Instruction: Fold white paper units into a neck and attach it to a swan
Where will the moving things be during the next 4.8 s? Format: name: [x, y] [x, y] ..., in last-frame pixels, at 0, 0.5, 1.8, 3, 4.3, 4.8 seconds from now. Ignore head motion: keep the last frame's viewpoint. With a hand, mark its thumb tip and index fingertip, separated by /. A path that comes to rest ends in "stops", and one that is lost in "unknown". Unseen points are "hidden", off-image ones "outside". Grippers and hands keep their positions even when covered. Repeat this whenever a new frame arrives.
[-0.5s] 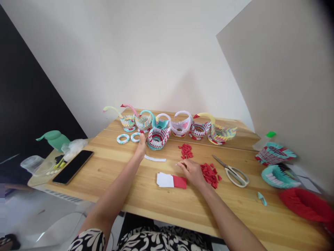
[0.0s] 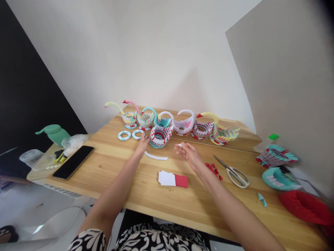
small folded white paper unit: [180, 145] hidden hidden hidden [185, 157] [184, 161]
right hand: [181, 144]/[182, 147] [171, 138]/[171, 139] [170, 137]/[170, 138] [168, 138]/[169, 138] [188, 155]/[186, 159] [184, 161]/[184, 165]

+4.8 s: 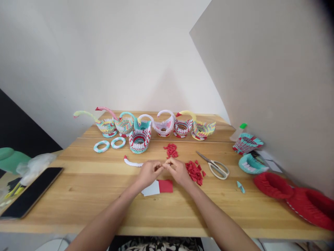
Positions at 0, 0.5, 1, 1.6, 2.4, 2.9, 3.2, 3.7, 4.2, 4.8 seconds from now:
left hand: [163, 167]/[161, 173] [162, 164]/[161, 170] [162, 162]/[163, 166] [161, 161]/[159, 158] [162, 164]/[164, 164] [162, 163]/[163, 164] [161, 163]/[163, 164] [162, 166]/[165, 161] [160, 163]/[161, 156] [160, 164]/[162, 157]
right hand: [164, 164]/[165, 168] [165, 162]/[164, 165] [166, 161]/[165, 164] [165, 162]/[164, 159] [165, 162]/[163, 160] stops

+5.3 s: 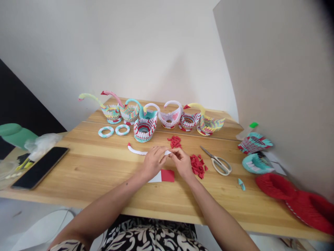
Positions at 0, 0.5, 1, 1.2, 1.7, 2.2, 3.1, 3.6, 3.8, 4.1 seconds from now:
left hand: [165, 155]/[169, 150] [166, 154]/[169, 148] [167, 153]/[168, 156] [166, 153]/[166, 156] [166, 152]/[167, 155] [166, 153]/[168, 156] [166, 153]/[167, 156] [164, 152]/[165, 156] stops
right hand: [169, 153]/[169, 153] [173, 152]/[171, 144] [169, 156]/[166, 149] [168, 156]/[166, 150] [169, 155]/[165, 151] [169, 156]/[165, 151] [169, 157]/[164, 153] [170, 152]/[169, 153] stops

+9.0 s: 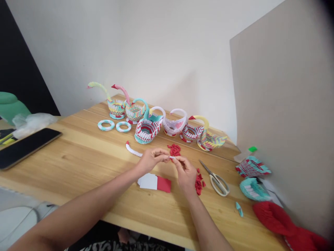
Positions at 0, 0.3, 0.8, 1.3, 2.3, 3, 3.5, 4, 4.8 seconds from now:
small folded white paper unit: [171, 158] [170, 159] [165, 154] [166, 155] [168, 160] [169, 160] [165, 156] stops
scissors with cream handles: [214, 178] [214, 178] [214, 178] [212, 176] [183, 187] [181, 189] [178, 184] [179, 187] [176, 182]
left hand: [169, 157]/[170, 157] [170, 157]/[172, 164] [166, 151]/[166, 154] [166, 151]/[167, 155] [169, 155]/[169, 159] [170, 157]/[171, 160] [167, 152]/[167, 156] stops
right hand: [174, 159]/[172, 160] [174, 162]/[170, 161] [198, 163]/[192, 162] [216, 181]/[211, 176] [187, 196]/[183, 185] [182, 189]/[178, 182] [181, 189]/[178, 180] [182, 191]/[179, 182] [176, 188]/[175, 178]

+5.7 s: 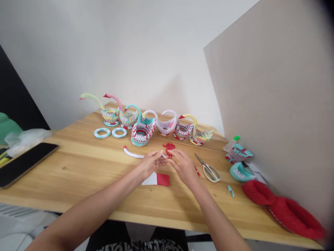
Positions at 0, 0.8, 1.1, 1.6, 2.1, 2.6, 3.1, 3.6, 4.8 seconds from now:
small folded white paper unit: [165, 156] [160, 159] [163, 158] [163, 159] [162, 160] stops
white paper swan neck with red beak: [133, 155] [136, 155] [144, 157] [153, 158] [154, 159] [155, 159] [154, 159] [154, 159] [152, 160]
left hand: [164, 151]/[163, 154] [145, 159]/[145, 159] [149, 158]/[152, 156] [155, 158]/[157, 160] stops
right hand: [171, 159]/[168, 152] [161, 159]/[160, 159] [165, 158]/[162, 158] [165, 160]/[161, 160] [164, 160]/[161, 161] [164, 161]/[161, 160] [164, 161]/[161, 162] stops

